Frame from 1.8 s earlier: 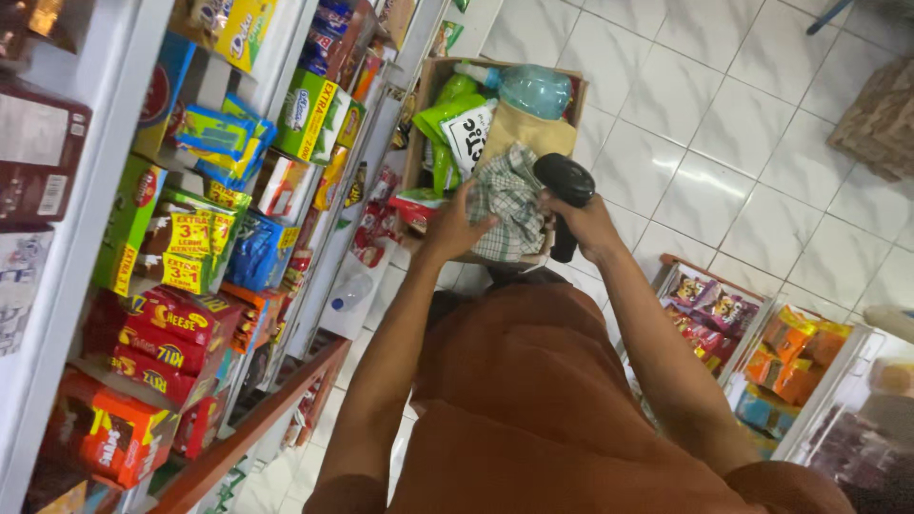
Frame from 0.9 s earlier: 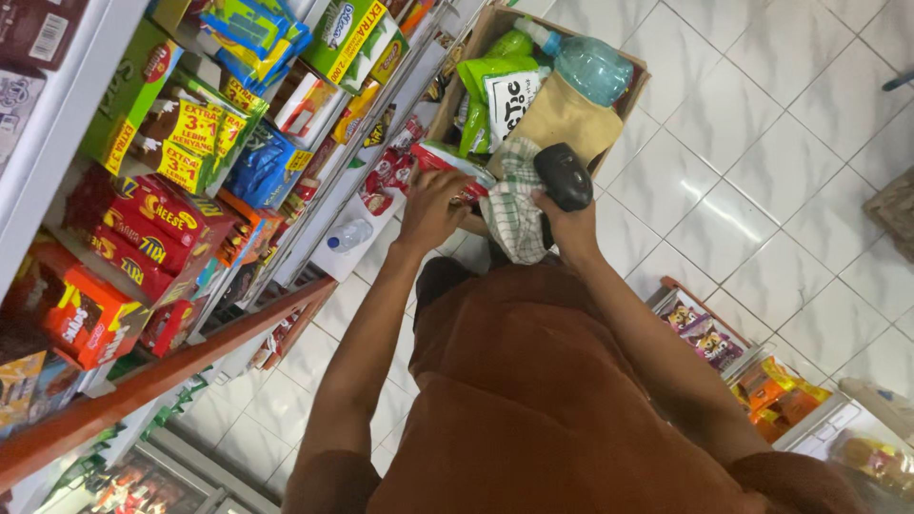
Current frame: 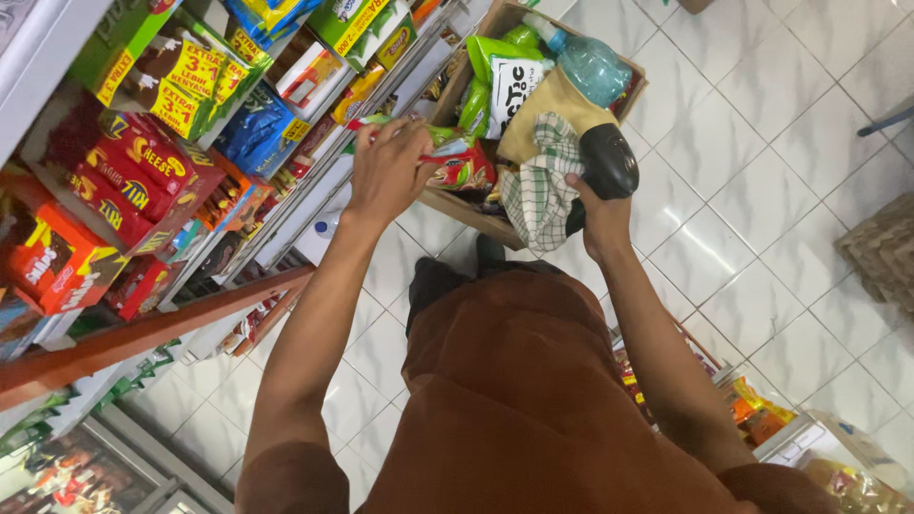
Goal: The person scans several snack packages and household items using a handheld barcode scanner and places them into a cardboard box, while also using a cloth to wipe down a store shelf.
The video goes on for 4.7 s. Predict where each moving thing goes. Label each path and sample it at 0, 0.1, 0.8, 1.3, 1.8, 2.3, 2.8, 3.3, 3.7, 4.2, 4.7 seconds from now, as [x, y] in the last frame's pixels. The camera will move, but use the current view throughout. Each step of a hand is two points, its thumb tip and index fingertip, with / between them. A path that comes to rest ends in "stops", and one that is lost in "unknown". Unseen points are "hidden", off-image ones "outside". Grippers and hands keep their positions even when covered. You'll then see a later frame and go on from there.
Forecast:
black handheld barcode scanner: [608, 161] [605, 162] [484, 214] [504, 193] [527, 156] [547, 180] [634, 154] [597, 174] [499, 223] [551, 164] [469, 207]
green and white checkered cloth: [543, 186] [539, 187] [479, 149] [512, 131] [531, 88] [501, 151] [555, 155] [532, 177] [458, 189] [486, 205] [377, 380]
red French Fries snack bag: [443, 157] [444, 159] [473, 119] [466, 136] [471, 111] [468, 150] [451, 166] [444, 163] [456, 168] [438, 172] [423, 144]
left hand: [435, 164]/[426, 148] [419, 160]/[405, 146] [436, 173]/[436, 163] [462, 191]/[475, 194] [444, 184]/[465, 163] [450, 163]/[469, 150] [438, 192]/[419, 159] [431, 187]/[408, 166] [471, 201]/[425, 169] [419, 185]/[398, 165] [412, 180]/[398, 163]
right hand: [567, 181]/[589, 153] [565, 181]/[587, 152] [480, 230]/[503, 178] [498, 217]/[525, 166] [505, 181]/[537, 132] [514, 210]/[526, 176] [587, 186]/[605, 145] [561, 202]/[581, 156] [495, 237]/[502, 190] [536, 183]/[565, 140] [469, 250]/[472, 235]

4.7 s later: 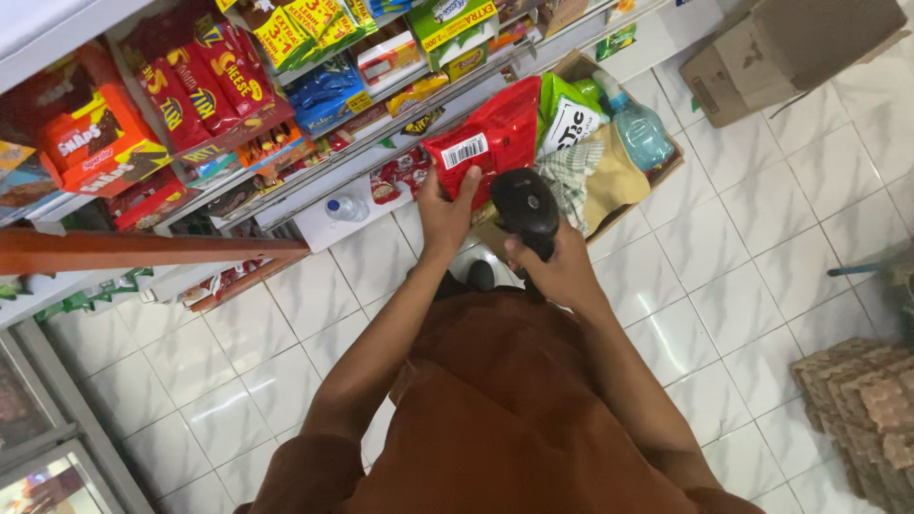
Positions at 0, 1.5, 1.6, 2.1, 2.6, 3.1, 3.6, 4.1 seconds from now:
black handheld barcode scanner: [524, 208] [522, 37] [496, 4] hidden hidden hidden hidden hidden
red French Fries snack bag: [486, 146] [361, 46] [250, 0] hidden hidden hidden hidden hidden
left hand: [476, 170]/[465, 152] [237, 199]/[133, 117] [166, 215]/[40, 88] unknown
right hand: [511, 248]/[518, 235] [451, 134]/[471, 9] [405, 118]/outside unknown

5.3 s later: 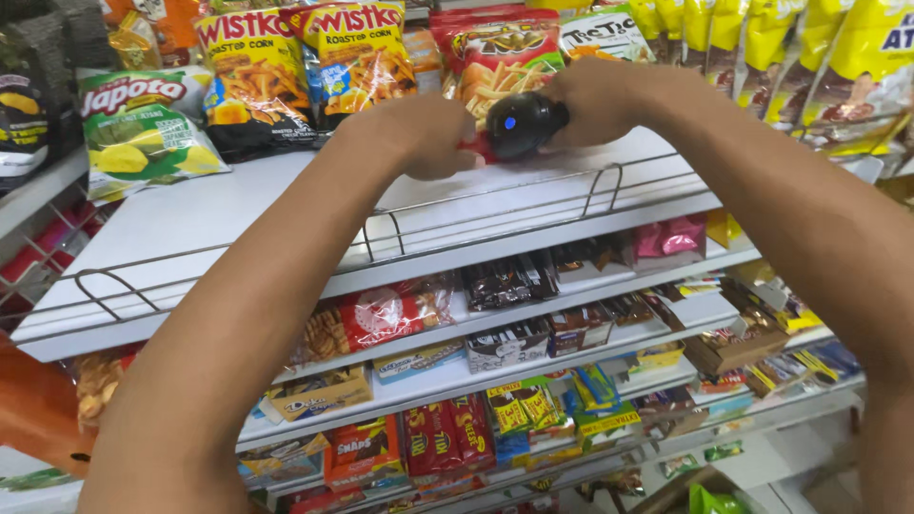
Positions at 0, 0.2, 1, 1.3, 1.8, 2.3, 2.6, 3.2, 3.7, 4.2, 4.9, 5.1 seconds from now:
black handheld barcode scanner: [524, 124] [583, 110] outside outside outside outside outside outside outside outside outside outside
green and white Tic Tic snack bag: [714, 503] [714, 503] [714, 503] [714, 503] [714, 503] outside outside outside outside outside outside outside
left hand: [480, 168]/[464, 151] [548, 168]/[529, 156] outside outside outside outside/[685, 498] outside/[692, 497] outside/[725, 497] outside outside outside outside
right hand: [553, 151]/[546, 125] [620, 144]/[616, 109] outside outside outside outside outside outside outside outside outside outside

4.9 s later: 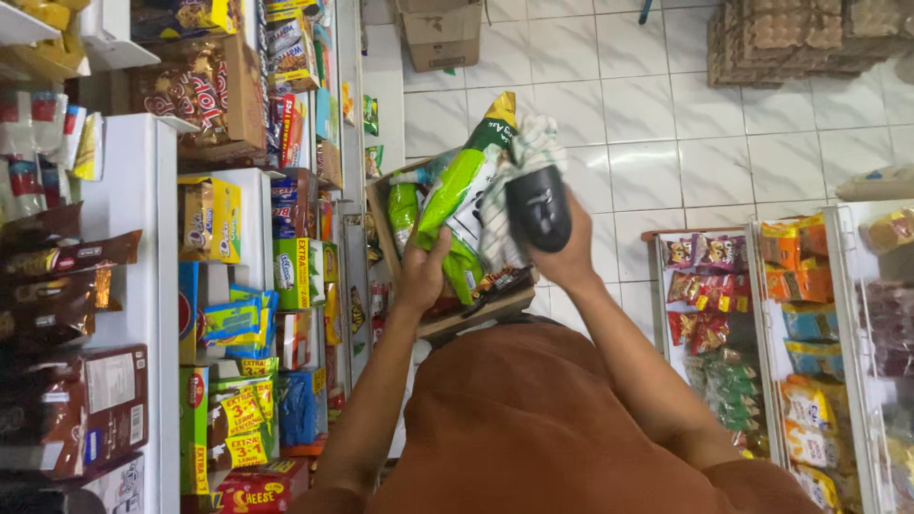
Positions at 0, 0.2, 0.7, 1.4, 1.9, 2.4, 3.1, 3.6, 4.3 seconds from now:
black handheld barcode scanner: [538, 208] [552, 174] [543, 180] [509, 220] [469, 233] [480, 215] [484, 239] [415, 252] [385, 372]
green and white checkered cloth: [514, 186] [514, 191] [503, 193] [465, 223] [454, 193] [458, 239] [475, 274] [483, 261] [483, 261]
green and white Tic Tic snack bag: [464, 193] [471, 213] [444, 191] [411, 212] [419, 208] [425, 229] [369, 282] [383, 342] [385, 465]
left hand: [447, 231]/[453, 217] [457, 245]/[462, 225] [420, 253]/[418, 216] [405, 229]/[418, 217] [437, 244]/[426, 223] [442, 266]/[425, 244] [385, 312]/[352, 308] [387, 370]/[340, 369] [367, 464]/[356, 454]
right hand: [513, 222]/[531, 192] [521, 197]/[538, 168] [510, 204]/[521, 184] [483, 243]/[488, 220] [462, 244]/[472, 210] [474, 234]/[480, 201] [496, 254]/[485, 216] [403, 297]/[395, 265] [381, 413]/[374, 388]

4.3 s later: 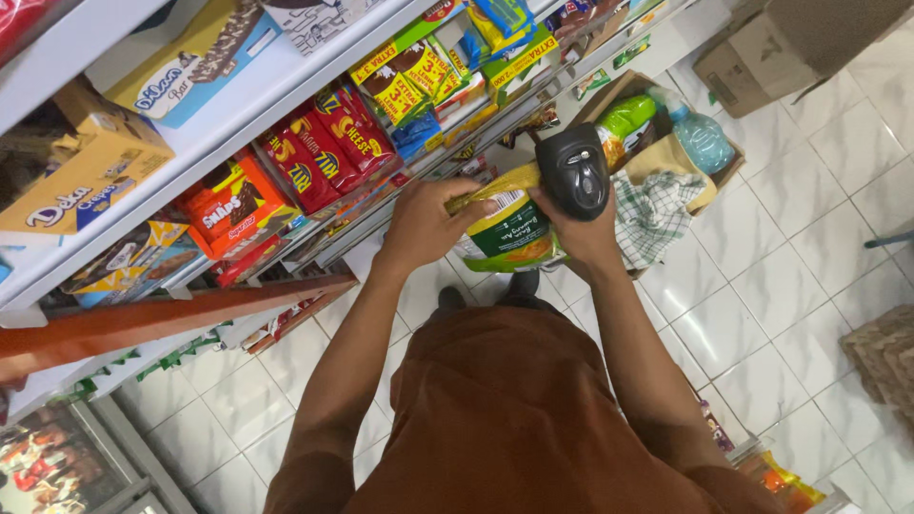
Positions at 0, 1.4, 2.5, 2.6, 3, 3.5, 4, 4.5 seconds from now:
black handheld barcode scanner: [573, 171] [637, 161] hidden hidden hidden hidden hidden hidden
green and white Tic Tic snack bag: [507, 221] [560, 171] hidden hidden hidden hidden hidden hidden
left hand: [493, 206]/[481, 194] [552, 279]/[560, 250] unknown
right hand: [529, 193]/[545, 173] [590, 193]/[604, 149] unknown

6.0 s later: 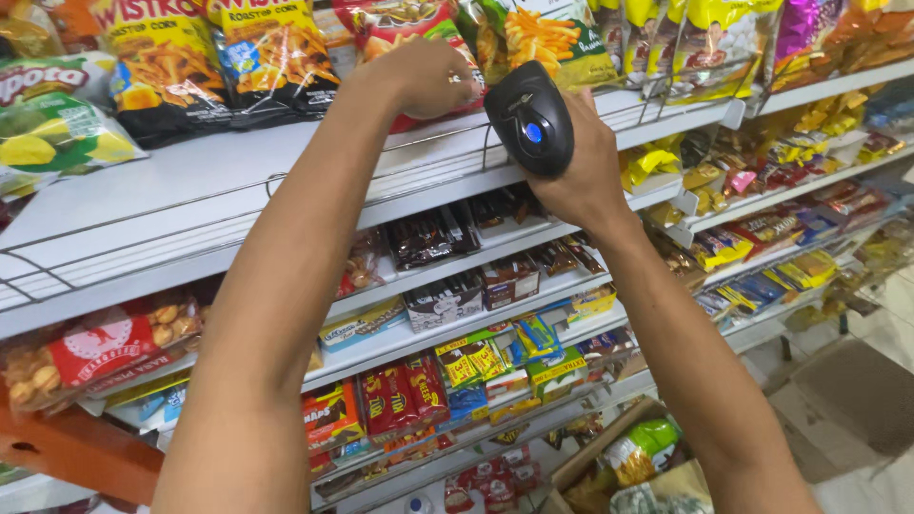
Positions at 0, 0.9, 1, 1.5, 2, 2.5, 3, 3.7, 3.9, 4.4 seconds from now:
black handheld barcode scanner: [530, 120] outside outside outside outside outside outside outside outside outside
green and white checkered cloth: [654, 503] [654, 503] outside outside [659, 472] [715, 502] [717, 487] [720, 498] outside outside
left hand: [479, 91]/[470, 89] [666, 504]/[666, 466] outside/[659, 487] [600, 484]/[606, 482] [643, 481]/[658, 452] [668, 461]/[671, 448] [688, 484]/[715, 467] [708, 456]/[714, 463] [713, 505]/outside outside
right hand: [520, 147]/[532, 106] outside outside outside outside/[703, 509] outside outside outside outside outside

